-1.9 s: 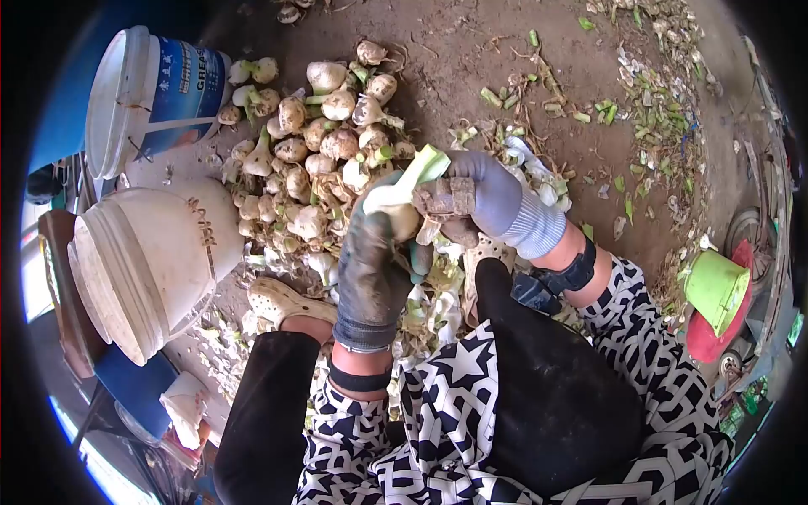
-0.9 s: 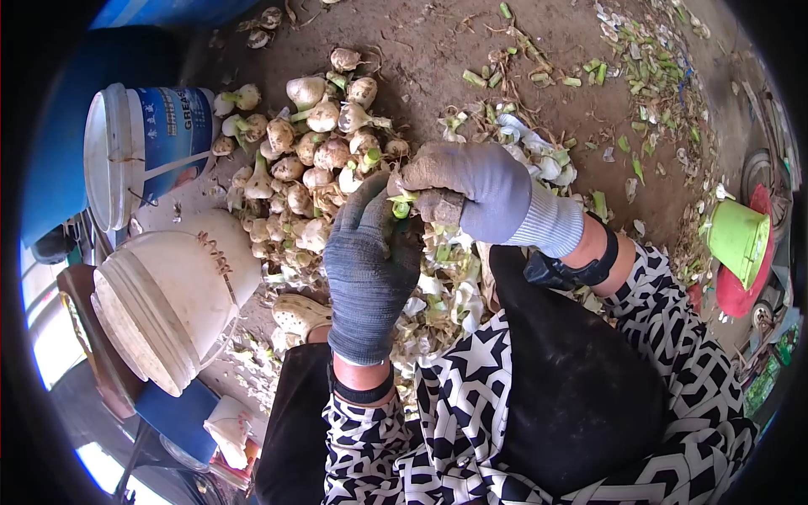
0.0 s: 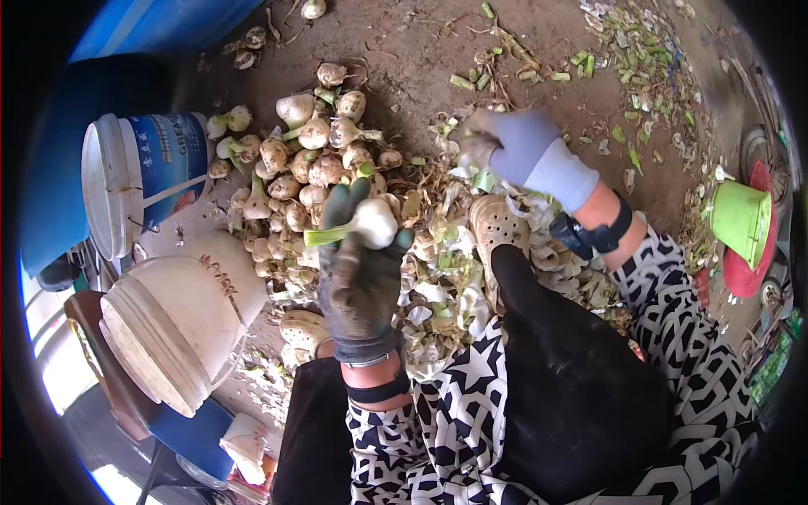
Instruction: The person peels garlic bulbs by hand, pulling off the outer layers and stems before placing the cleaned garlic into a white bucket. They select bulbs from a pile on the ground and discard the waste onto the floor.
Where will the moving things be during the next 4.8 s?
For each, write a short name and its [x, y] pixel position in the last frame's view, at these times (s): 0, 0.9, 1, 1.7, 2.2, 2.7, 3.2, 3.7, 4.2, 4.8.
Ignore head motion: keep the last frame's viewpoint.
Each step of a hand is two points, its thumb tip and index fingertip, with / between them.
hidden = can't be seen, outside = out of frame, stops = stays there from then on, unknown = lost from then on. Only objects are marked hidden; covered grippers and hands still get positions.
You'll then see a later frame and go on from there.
garlic bulb with green stem: [374, 222] [417, 223] [425, 223] [374, 262] [188, 225] hidden hidden hidden hidden hidden
garlic bulb with green stem: hidden hidden hidden hidden hidden [340, 157] [355, 170] [355, 193] [256, 233] [70, 233]
left hand: [335, 245]/[330, 191] [444, 245]/[383, 179] [451, 253]/[386, 183] [334, 261]/[333, 197] [164, 237]/[175, 194] [338, 190]/[280, 146] [397, 182]/[323, 150] [306, 164]/[299, 149] [213, 224]/[223, 186] [102, 244]/[131, 211]
right hand: [480, 145]/[480, 131] [417, 187]/[419, 178] [420, 173]/[420, 164] [481, 111]/[484, 91] [431, 198]/[428, 183] [359, 142]/[356, 127] [372, 144]/[362, 145] [397, 174]/[387, 180] [501, 193]/[478, 183] [376, 195]/[373, 149]

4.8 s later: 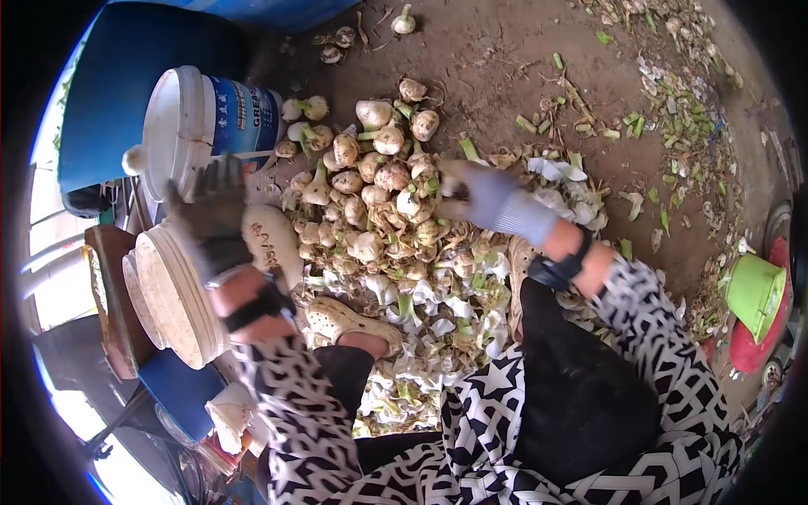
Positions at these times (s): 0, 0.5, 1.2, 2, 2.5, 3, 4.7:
large garlic bulb: [415, 202] [433, 197] [426, 214] [349, 217] [327, 201] [119, 251] hidden
garlic bulb with green stem: [424, 125] [424, 125] [424, 125] [424, 125] [424, 125] [421, 121] [415, 234]
left hand: [169, 181]/[203, 161] [461, 220]/[406, 174] [454, 214]/[427, 188] [304, 206]/[319, 165] [289, 197]/[301, 172] [95, 239]/[103, 232] [409, 210]/[410, 194]
right hand: [440, 207]/[444, 167] [452, 177]/[446, 167] [478, 191]/[465, 179] [598, 182]/[571, 185] [543, 183]/[544, 170] [440, 131]/[419, 115] [458, 228]/[438, 223]

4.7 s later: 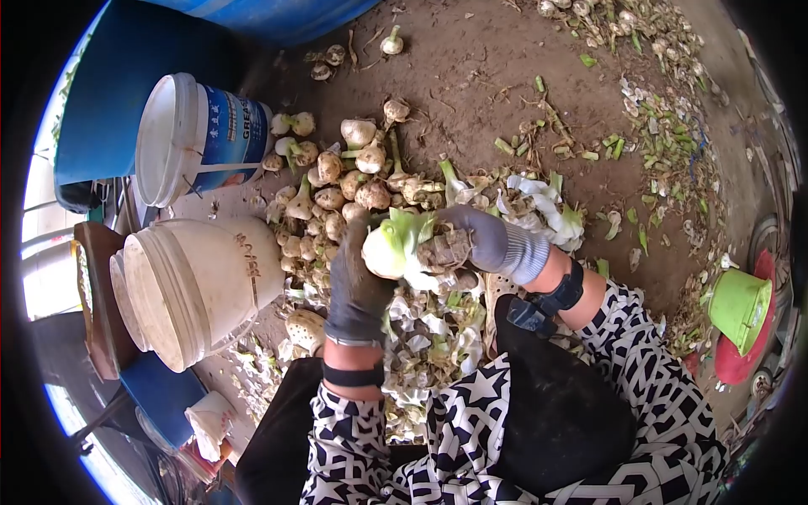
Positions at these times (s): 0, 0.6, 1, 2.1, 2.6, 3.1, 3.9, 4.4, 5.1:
garlic bulb with green stem: [386, 251] [368, 277] [321, 243] hidden hidden hidden hidden hidden hidden
garlic bulb with green stem: hidden hidden hidden [421, 234] [415, 253] [409, 265] [394, 266] [356, 271] [394, 276]
small paring knife: hidden hidden hidden hidden hidden hidden [423, 235] [443, 233] [412, 228]
left hand: [381, 228]/[385, 213] [323, 249]/[361, 241] [306, 226]/[326, 189] [440, 243]/[403, 208] [409, 231]/[412, 215] [394, 265]/[399, 239] [366, 250]/[390, 225] [324, 241]/[363, 200] [370, 242]/[408, 213]
right hand: [426, 246]/[408, 241] [482, 219]/[457, 230] [615, 278]/[591, 282] [424, 217]/[422, 206] [448, 235]/[437, 239] [481, 219]/[466, 234] [438, 256]/[441, 260] [454, 242]/[448, 247] [412, 280]/[426, 286]

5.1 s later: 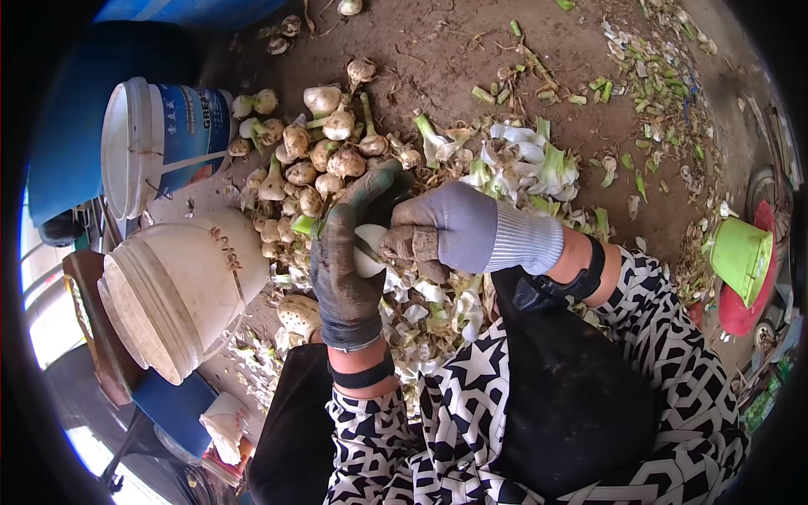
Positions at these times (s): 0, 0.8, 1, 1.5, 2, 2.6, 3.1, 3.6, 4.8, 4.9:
garlic bulb with green stem: [369, 250] [323, 240] [304, 254] [339, 249] [66, 289] hidden hidden hidden hidden hidden
garlic bulb with green stem: hidden hidden hidden hidden hidden [309, 240] [297, 264] [299, 274] [322, 297] [317, 294]
small paring knife: [386, 192] [344, 191] [302, 194] [171, 213] [57, 246] hidden hidden hidden hidden hidden
left hand: [334, 213]/[378, 174] [296, 226]/[326, 170] [288, 233]/[312, 180] [298, 237]/[339, 201] [278, 293]/[272, 289] [291, 302]/[269, 294] [326, 272]/[253, 258] [271, 303]/[287, 248] [261, 296]/[299, 255] [282, 295]/[307, 257]
right hand: [390, 252]/[409, 256] [376, 221]/[362, 214] [417, 283]/[414, 279] [368, 275]/[299, 222] [68, 265]/[50, 238] [320, 246]/[301, 236] [306, 263]/[313, 238] [325, 246]/[326, 245] [329, 264]/[336, 279] [315, 262]/[322, 273]

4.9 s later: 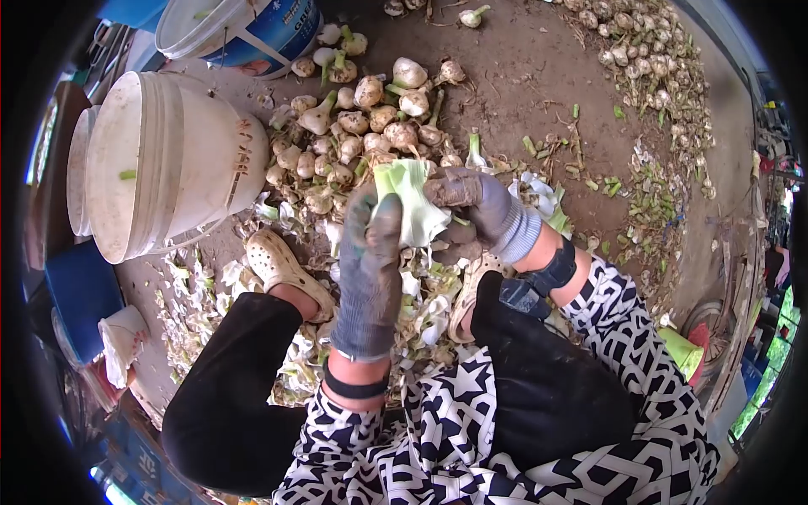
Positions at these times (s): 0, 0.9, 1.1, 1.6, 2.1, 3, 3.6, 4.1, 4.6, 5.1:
garlic bulb with green stem: [398, 217] [373, 222] [382, 219] [118, 182] hidden hidden hidden hidden hidden hidden
garlic bulb with thick green stem: hidden hidden hidden hidden hidden [427, 200] [436, 215] [436, 195] [437, 210] [431, 210]
left hand: [374, 199]/[386, 184] [331, 231]/[317, 222] [337, 220]/[329, 187] [157, 217]/[195, 154] [398, 228]/[386, 215] [436, 212]/[417, 184] [407, 167]/[416, 176] [454, 214]/[430, 170] [415, 218]/[429, 164] [428, 183]/[426, 167]
right hand: [430, 186]/[412, 202] [584, 182]/[563, 182] [545, 219]/[556, 214] [444, 220]/[441, 189] [404, 199]/[408, 179] [453, 186]/[449, 181] [503, 201]/[471, 192] [471, 194]/[463, 186] [499, 179]/[488, 162] [453, 221]/[456, 213]

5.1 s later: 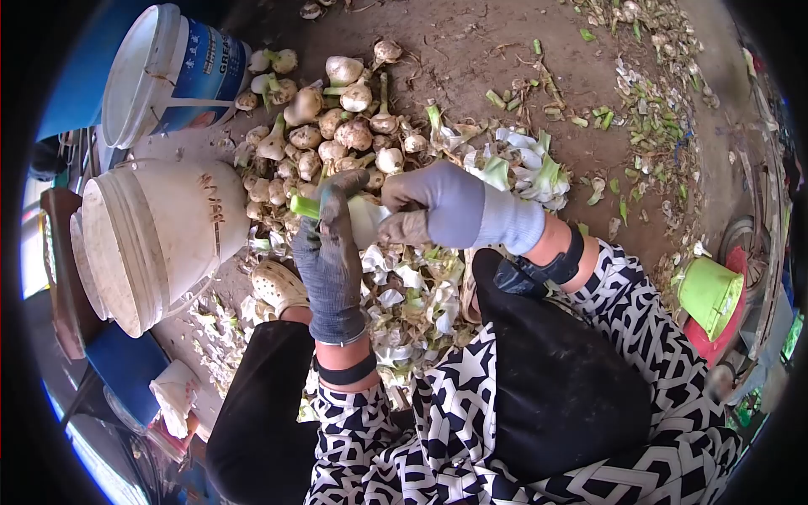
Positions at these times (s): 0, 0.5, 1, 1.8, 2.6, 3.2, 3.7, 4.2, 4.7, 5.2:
garlic bulb with thick green stem: [360, 221] [350, 250] [354, 260] [349, 237] [346, 246] [296, 248] [91, 279] hidden hidden hidden
small paring knife: hidden hidden hidden hidden hidden hidden hidden hidden [453, 248] [433, 251]
left hand: [336, 199]/[346, 175] [294, 231]/[347, 176] [319, 221]/[358, 179] [299, 220]/[336, 173] [289, 226]/[326, 182] [252, 228]/[293, 177] [110, 297]/[119, 231] [409, 211]/[398, 199] [406, 209]/[404, 208] [396, 207]/[396, 206]
right hand: [389, 223]/[393, 213] [431, 229]/[434, 212] [407, 224]/[415, 213] [370, 256]/[391, 235] [372, 248]/[383, 228] [435, 199]/[445, 191] [419, 185]/[429, 178] [407, 193]/[413, 205] [416, 221]/[405, 222] [401, 219]/[380, 192]

